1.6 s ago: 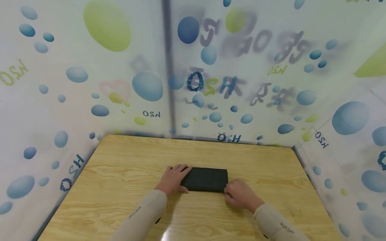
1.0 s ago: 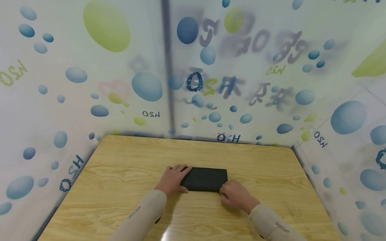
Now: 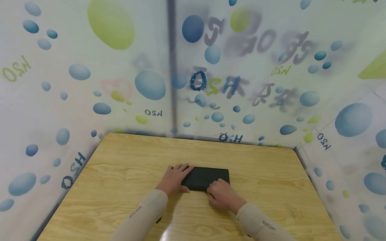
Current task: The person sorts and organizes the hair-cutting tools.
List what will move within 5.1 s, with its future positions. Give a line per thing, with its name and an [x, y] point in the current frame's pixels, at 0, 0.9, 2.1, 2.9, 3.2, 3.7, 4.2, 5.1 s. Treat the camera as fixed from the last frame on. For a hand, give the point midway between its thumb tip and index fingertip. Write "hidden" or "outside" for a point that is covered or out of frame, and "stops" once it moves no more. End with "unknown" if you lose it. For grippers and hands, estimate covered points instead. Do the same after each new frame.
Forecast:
black zippered tool case: [206, 179] [206, 173] [203, 171] stops
left hand: [189, 179] [192, 179] [195, 183] [199, 181] stops
right hand: [208, 196] [212, 188] [213, 168] [214, 170] [215, 172] [215, 174] [216, 179] [217, 187]

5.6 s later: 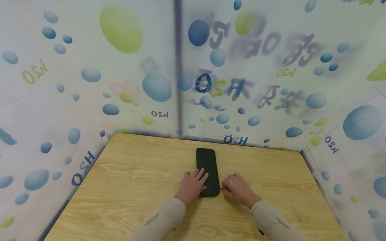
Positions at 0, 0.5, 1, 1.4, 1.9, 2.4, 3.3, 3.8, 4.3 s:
right hand: [221, 190] [220, 193] [219, 196] [218, 196] [220, 192] [219, 195] [211, 200] [205, 201] [201, 201]

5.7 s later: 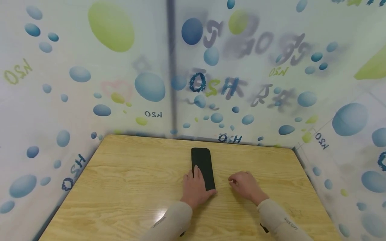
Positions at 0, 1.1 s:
right hand: [226, 183] [237, 177]

